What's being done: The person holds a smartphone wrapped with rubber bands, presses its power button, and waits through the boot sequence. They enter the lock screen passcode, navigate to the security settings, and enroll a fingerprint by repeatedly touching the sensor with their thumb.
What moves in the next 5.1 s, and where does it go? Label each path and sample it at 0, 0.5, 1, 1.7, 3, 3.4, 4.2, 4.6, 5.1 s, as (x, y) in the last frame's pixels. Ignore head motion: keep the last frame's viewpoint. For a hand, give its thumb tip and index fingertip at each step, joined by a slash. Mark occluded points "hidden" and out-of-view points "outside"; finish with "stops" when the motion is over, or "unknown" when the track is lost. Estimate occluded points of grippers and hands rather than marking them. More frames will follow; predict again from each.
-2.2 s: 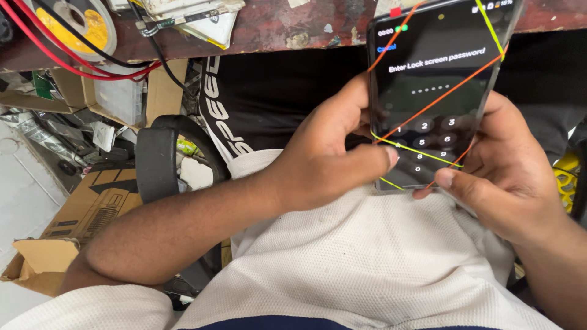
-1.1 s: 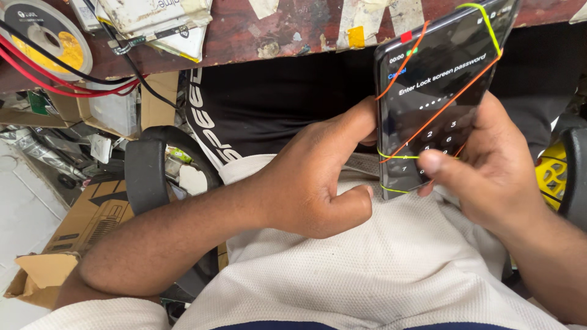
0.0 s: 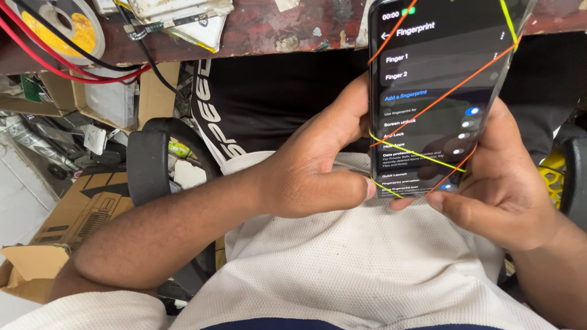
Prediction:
black smartphone wrapped with rubber bands: (438, 96) (446, 96) (414, 74) (408, 78) (414, 76) (411, 80) stops
left hand: (365, 184)/(395, 74) (392, 129)/(411, 80) (366, 172)/(380, 65) (363, 174)/(376, 55) (361, 177)/(374, 56) (360, 178)/(375, 60) stops
right hand: (440, 193)/(457, 85) (435, 191)/(452, 90) (430, 184)/(458, 70) (424, 181)/(447, 71) (417, 171)/(442, 67) (415, 168)/(438, 67) (413, 167)/(436, 69) (414, 168)/(439, 67) (415, 174)/(442, 67)

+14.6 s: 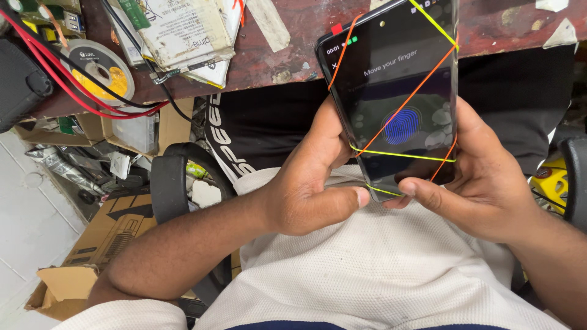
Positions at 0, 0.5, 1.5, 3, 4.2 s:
left hand: (355, 194)/(358, 88) (355, 194)/(359, 87) (355, 194)/(359, 87) (360, 205)/(362, 98) (357, 196)/(358, 83)

